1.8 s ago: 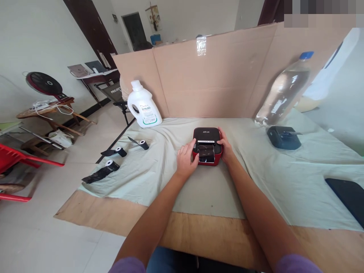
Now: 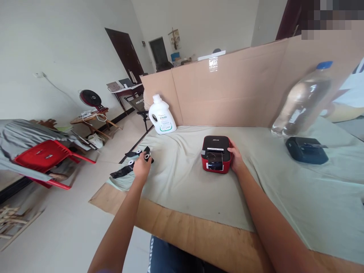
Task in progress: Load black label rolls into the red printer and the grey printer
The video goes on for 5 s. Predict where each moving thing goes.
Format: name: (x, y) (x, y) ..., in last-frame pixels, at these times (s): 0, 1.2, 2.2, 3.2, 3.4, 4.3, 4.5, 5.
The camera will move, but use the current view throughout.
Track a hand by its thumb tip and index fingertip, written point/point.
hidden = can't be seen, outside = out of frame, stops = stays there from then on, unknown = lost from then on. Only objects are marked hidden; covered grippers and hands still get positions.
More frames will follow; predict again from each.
red label printer with black lid: (217, 154) (163, 135) stops
small grey label printer: (306, 150) (306, 150) (303, 147) (222, 152) (223, 156) stops
left hand: (151, 157)/(146, 153) (154, 137)/(157, 132) (209, 187)/(214, 177) (209, 189)/(214, 178) (208, 189)/(214, 178) (208, 189)/(213, 178) (208, 189)/(213, 178) (206, 182)/(209, 169)
right hand: (228, 149)/(226, 139) (160, 142)/(171, 127) (292, 147)/(318, 141) (212, 156)/(230, 146) (212, 150)/(228, 142) (211, 153)/(228, 140) (211, 153)/(227, 139) (232, 151)/(234, 149)

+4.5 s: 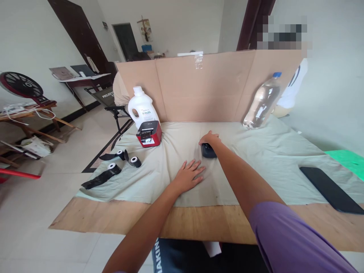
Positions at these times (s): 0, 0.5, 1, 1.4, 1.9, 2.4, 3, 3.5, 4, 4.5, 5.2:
black label roll: (135, 162) (135, 162) (135, 162) (135, 162) (135, 162) (135, 162) (135, 162) (135, 162) (137, 161) (133, 160) (197, 144)
thin black label roll: hidden hidden hidden hidden hidden hidden (211, 144) (167, 140) (155, 155) stops
left hand: (203, 178)/(205, 168) (201, 172)/(202, 160) (205, 154)/(202, 147) (201, 152)/(201, 147) (199, 141)/(197, 133) (202, 136)/(202, 130) (206, 147)/(209, 147) (168, 143)/(164, 140) (147, 155)/(137, 155) (140, 159)/(135, 158) (199, 147)/(196, 145)
right hand: (200, 146)/(212, 131) (219, 141)/(219, 140) (212, 150)/(214, 145) (211, 150)/(213, 147) (210, 149)/(212, 146) (211, 150)/(212, 146) (212, 148)/(211, 148) (219, 144)/(212, 149) (220, 145)/(212, 148) (219, 145)/(213, 148) (203, 146)/(197, 142)

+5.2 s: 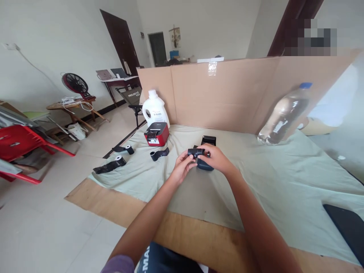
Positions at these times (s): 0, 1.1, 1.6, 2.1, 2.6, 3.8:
black label roll: (196, 152) (205, 160) (206, 164) (206, 169) (205, 170) (202, 174)
left hand: (195, 156)/(194, 153) (207, 170)/(206, 175) unknown
right hand: (199, 156)/(195, 151) (210, 154)/(212, 148) (210, 151)/(210, 148) (211, 154)/(210, 147) stops

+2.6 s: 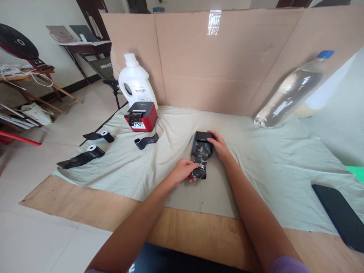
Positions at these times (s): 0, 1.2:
left hand: (202, 164)/(199, 172) (199, 140)/(198, 135)

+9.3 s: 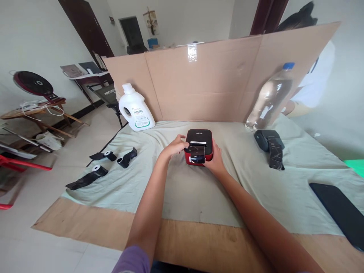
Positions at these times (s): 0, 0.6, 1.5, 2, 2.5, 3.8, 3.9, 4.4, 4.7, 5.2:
thin black label roll: (123, 162) (123, 162) (123, 162) (123, 162) (126, 155) (162, 163) (162, 163) (162, 163) (164, 157) (198, 140)
black label roll with long tail: (197, 153) (197, 153) (173, 147) (122, 170) (121, 167) (117, 168) stops
left hand: (188, 147)/(187, 139) (188, 148)/(187, 143) (172, 148)/(170, 144) (124, 173)/(116, 168) (123, 157)/(120, 159) (120, 170)/(116, 165) (118, 169)/(113, 164) (153, 169)/(150, 160) (162, 158)/(163, 156) (202, 137)/(205, 137)

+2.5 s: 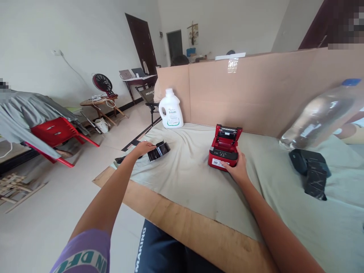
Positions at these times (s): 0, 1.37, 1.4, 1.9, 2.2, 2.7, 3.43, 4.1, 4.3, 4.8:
thin black label roll: (159, 146) (187, 159) (187, 159) (187, 159) (190, 154) (224, 146) (225, 148) hidden hidden hidden
left hand: (156, 147)/(153, 149) (152, 157)/(150, 153) (151, 156)/(148, 151) (179, 163)/(178, 154) (189, 155)/(189, 153) (228, 144)/(232, 144) (223, 146)/(230, 148) (225, 152)/(227, 154) (226, 151)/(229, 151) (215, 146)/(216, 136)
right hand: (222, 161)/(236, 146) (221, 161)/(236, 146) (221, 161)/(236, 146) (221, 161)/(236, 146) (221, 162)/(236, 146) (221, 161)/(236, 146) (233, 158)/(241, 146) (241, 146)/(236, 147) (239, 150)/(238, 146) (236, 150)/(238, 145)

